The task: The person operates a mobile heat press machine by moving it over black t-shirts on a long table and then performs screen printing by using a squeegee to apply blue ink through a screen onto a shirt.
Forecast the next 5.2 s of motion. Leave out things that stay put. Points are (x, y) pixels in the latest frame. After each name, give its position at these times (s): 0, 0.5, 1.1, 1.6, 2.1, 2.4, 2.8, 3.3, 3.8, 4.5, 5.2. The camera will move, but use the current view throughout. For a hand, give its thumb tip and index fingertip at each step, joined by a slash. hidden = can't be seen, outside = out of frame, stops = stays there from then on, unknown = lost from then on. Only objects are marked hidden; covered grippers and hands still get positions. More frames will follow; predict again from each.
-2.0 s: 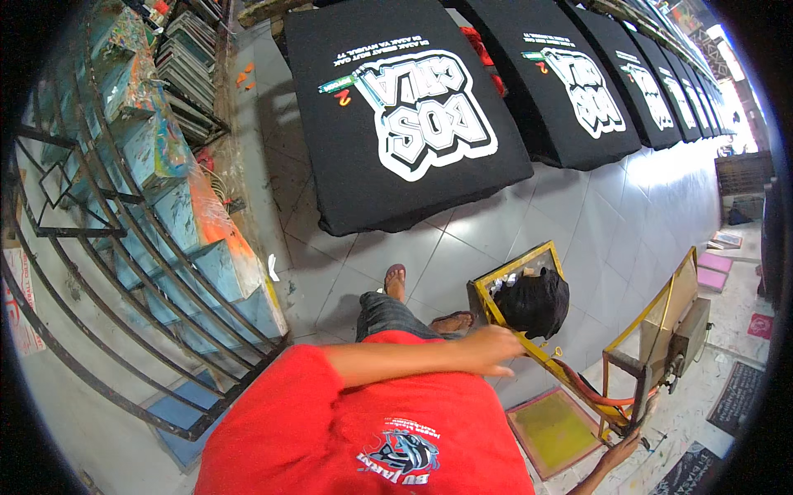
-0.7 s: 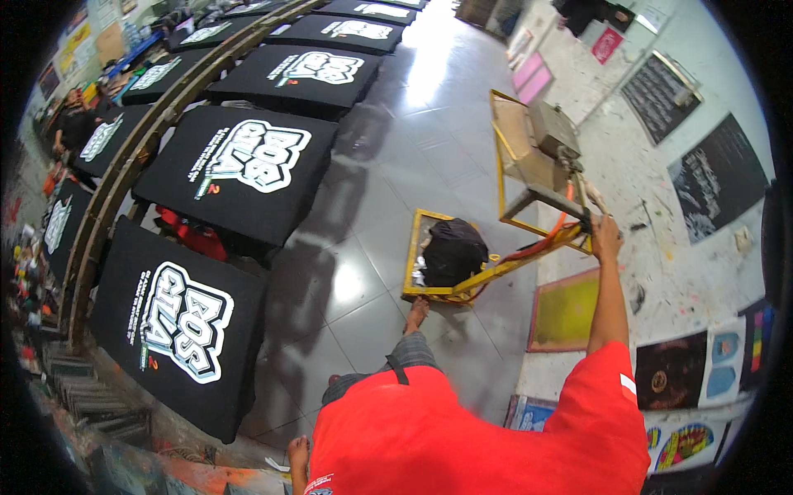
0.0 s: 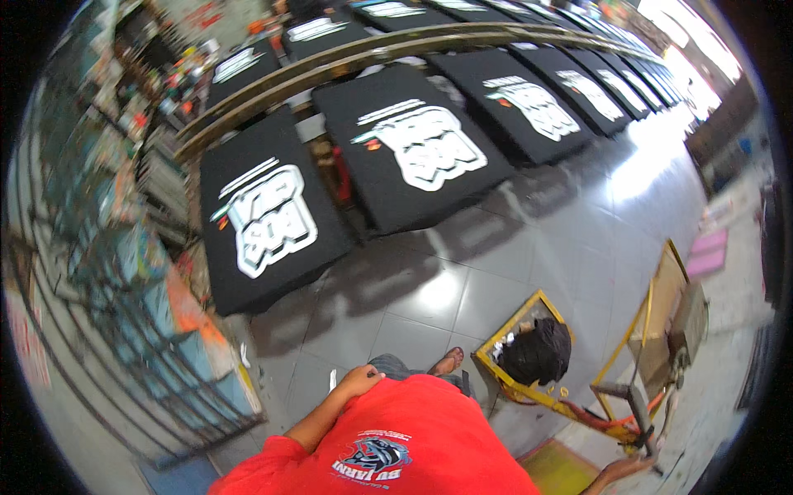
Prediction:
yellow wheeled heat press machine: (657, 340) (115, 440) hidden hidden hidden hidden hidden hidden hidden hidden hidden
left hand: (381, 377)/(373, 376) (125, 401)/(138, 384) (48, 248)/(51, 244) (80, 141)/(86, 138) (180, 172)/(179, 174) (178, 179)/(178, 182) (223, 84)/(223, 87) (234, 55)/(230, 60) (245, 17)/(245, 19) (203, 49)/(205, 52) (197, 59)/(200, 63)
right hand: (633, 438)/(644, 431) (405, 369)/(415, 364) (269, 320)/(278, 322) (226, 242)/(232, 247) (231, 176)/(234, 181) (236, 116)/(238, 120) (245, 105)/(246, 110) (270, 66)/(270, 69) (285, 29)/(285, 32) (232, 19)/(233, 21) (209, 39)/(212, 41)

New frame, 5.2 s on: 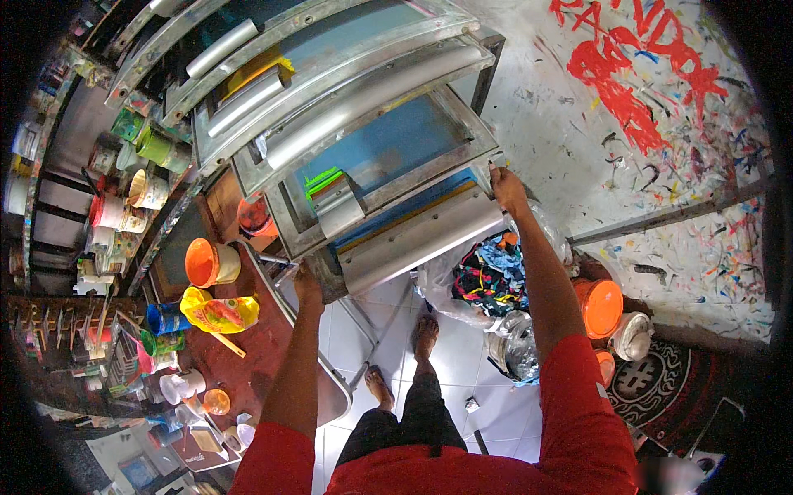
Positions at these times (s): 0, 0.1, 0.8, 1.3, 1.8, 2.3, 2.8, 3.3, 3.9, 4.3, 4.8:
aluminium printing screen with blue ink: (396, 210) (399, 207) (457, 322) (455, 462) outside outside outside outside outside outside outside
wide aluminium squeegee with yellow blade: (421, 240) (424, 238) (477, 414) outside outside outside outside outside (127, 494) stops
left hand: (299, 259)/(310, 261) (301, 258)/(315, 261) (371, 394)/(379, 397) (350, 489)/(356, 485) outside outside outside outside outside outside outside
right hand: (492, 164)/(496, 175) (497, 165)/(501, 176) (574, 354)/(568, 363) outside/(541, 494) outside outside (134, 477)/(132, 465) (110, 458)/(113, 450) (111, 473)/(115, 471) (109, 474)/(112, 472) (116, 483)/(120, 482)

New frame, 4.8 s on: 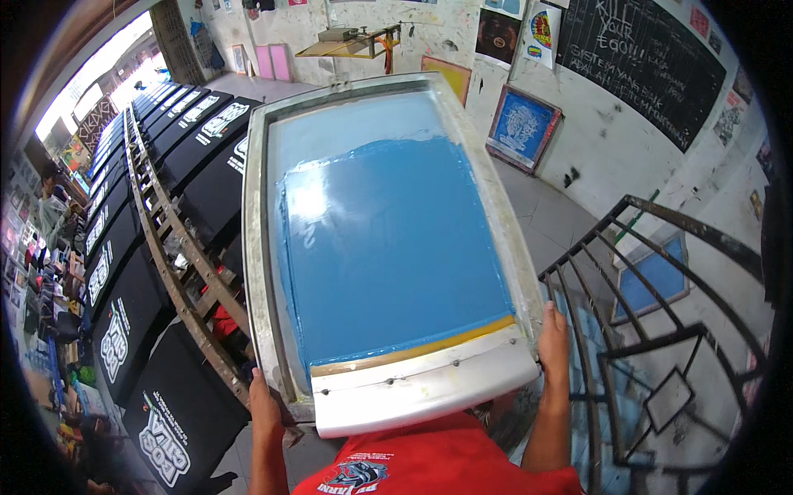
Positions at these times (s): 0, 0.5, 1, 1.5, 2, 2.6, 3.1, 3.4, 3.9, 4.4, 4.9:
aluminium printing screen with blue ink: (384, 241) (370, 163) (342, 171) (305, 189) (293, 197) (293, 188) (287, 189) (284, 196) (270, 207) (255, 221) (252, 226)
wide aluminium squeegee with yellow blade: (424, 377) (453, 233) (433, 178) (389, 159) (362, 155) (357, 150) (356, 153) (356, 155) (336, 157) (316, 170) (307, 173)
left hand: (251, 367)/(273, 366) (322, 297)/(336, 295) (371, 271)/(367, 279) (392, 257)/(388, 257) (398, 238)/(391, 250) (390, 226)/(386, 247) (376, 239)/(375, 255) (385, 236)/(381, 245) (366, 225)/(365, 232) (350, 236)/(352, 243) (333, 231)/(337, 236)
right hand: (550, 302)/(536, 308) (501, 153)/(497, 166) (426, 116)/(427, 127) (353, 105)/(360, 115) (306, 114)/(315, 125) (305, 113)/(314, 124) (308, 114)/(317, 124) (308, 119)/(314, 130) (287, 127)/(298, 133) (268, 142)/(277, 149) (261, 147)/(272, 153)

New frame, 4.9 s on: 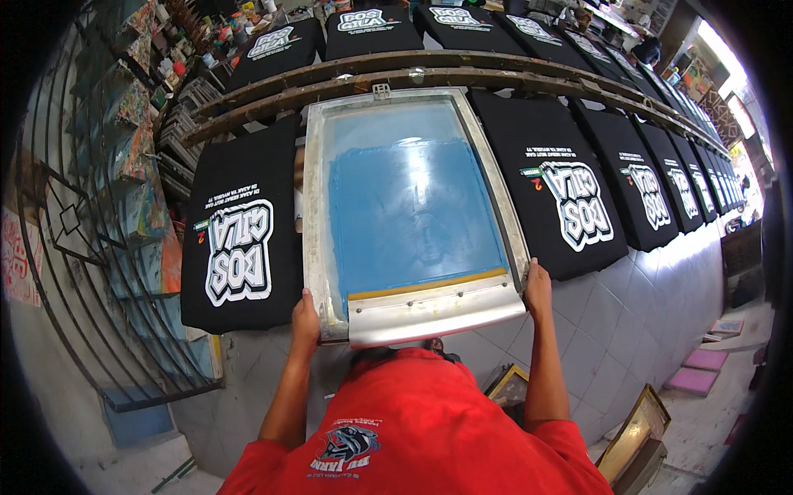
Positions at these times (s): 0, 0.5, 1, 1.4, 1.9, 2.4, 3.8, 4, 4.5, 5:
wide aluminium squeegee with yellow blade: (434, 308) (432, 312) (432, 311) (427, 311) (425, 291) (421, 283) (431, 309) (429, 306) (414, 221) (415, 164)
left hand: (304, 288)/(322, 295) (307, 293)/(319, 303) (312, 292)/(317, 302) (316, 305)/(309, 302) (318, 301)/(310, 296) (320, 303)/(307, 296) (368, 329)/(368, 316) (367, 329)/(369, 316) (353, 238)/(358, 228) (356, 183)/(350, 171)
right hand: (534, 259)/(525, 275) (529, 263)/(519, 275) (527, 263)/(518, 275) (487, 323)/(492, 294) (503, 288)/(498, 270) (498, 275)/(494, 264) (499, 309)/(499, 293) (497, 303)/(496, 290) (479, 217)/(476, 207) (472, 163)/(479, 151)

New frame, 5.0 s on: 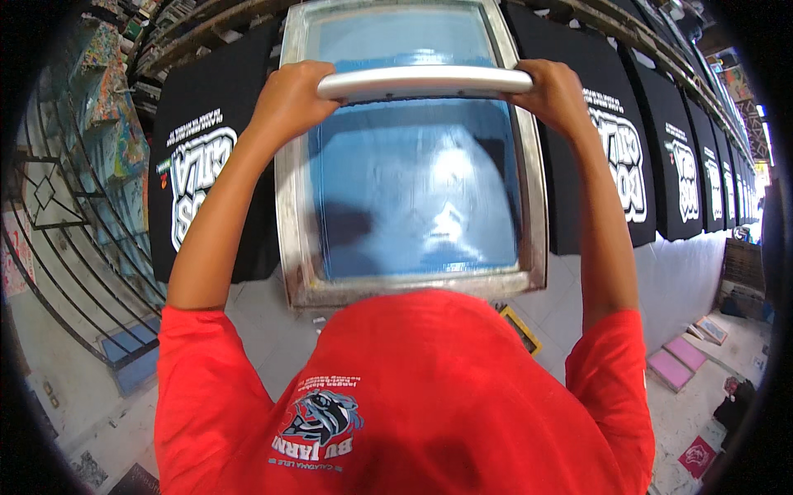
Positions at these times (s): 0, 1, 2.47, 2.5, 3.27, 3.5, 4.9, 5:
aluminium printing screen with blue ink: (411, 142) (411, 142) (411, 142) (411, 142) (413, 142) (362, 147) (113, 176) (117, 163)
wide aluminium squeegee with yellow blade: (425, 84) (417, 167) (428, 283) (428, 283) (428, 286) (377, 319) (123, 270) (122, 257)
left hand: (337, 107)/(330, 91) (342, 185)/(343, 174) (368, 310)/(361, 290) (370, 311)/(362, 291) (272, 261)/(281, 269) (224, 290)/(239, 294) (86, 285)/(88, 282) (85, 269)/(88, 267)
right hand: (506, 94)/(517, 79) (507, 173)/(503, 156) (501, 290)/(507, 278) (498, 291)/(507, 278) (574, 241)/(556, 261) (565, 269)/(538, 276) (130, 212)/(144, 223) (134, 202)/(149, 213)

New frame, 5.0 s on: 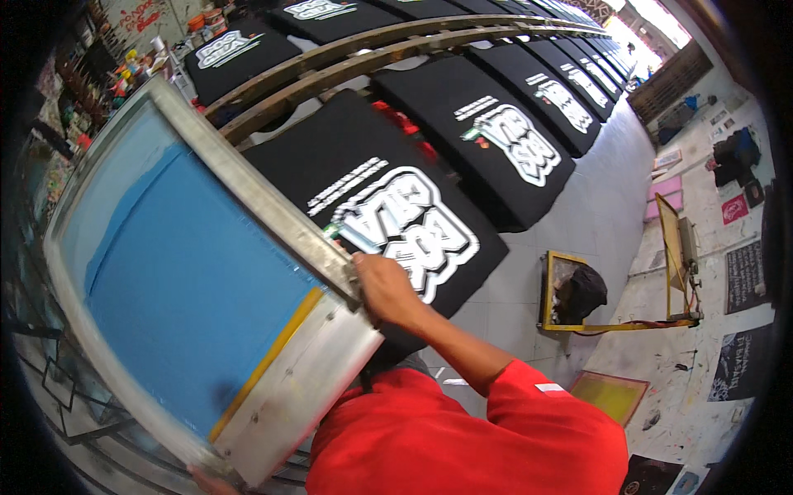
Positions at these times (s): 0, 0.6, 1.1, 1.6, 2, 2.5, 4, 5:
aluminium printing screen with blue ink: (198, 278) (259, 154) (202, 73) (184, 39) (181, 26) (189, 11) (198, 12) (172, 44)
wide aluminium squeegee with yellow blade: (295, 386) (305, 283) (197, 165) (168, 98) (167, 57) (180, 30) (212, 9) (192, 28)
left hand: (192, 459)/(189, 456) (158, 277)/(167, 283) (119, 164)/(127, 175) (120, 94)/(123, 106) (131, 66)/(133, 75) (149, 46)/(150, 53) (182, 26)/(185, 30) (176, 43)/(180, 46)
right hand: (356, 257)/(362, 275) (506, 217)/(493, 221) (359, 101)/(359, 127) (266, 50)/(272, 70) (232, 17)/(232, 33) outside/(226, 7) outside (197, 18)/(199, 21)

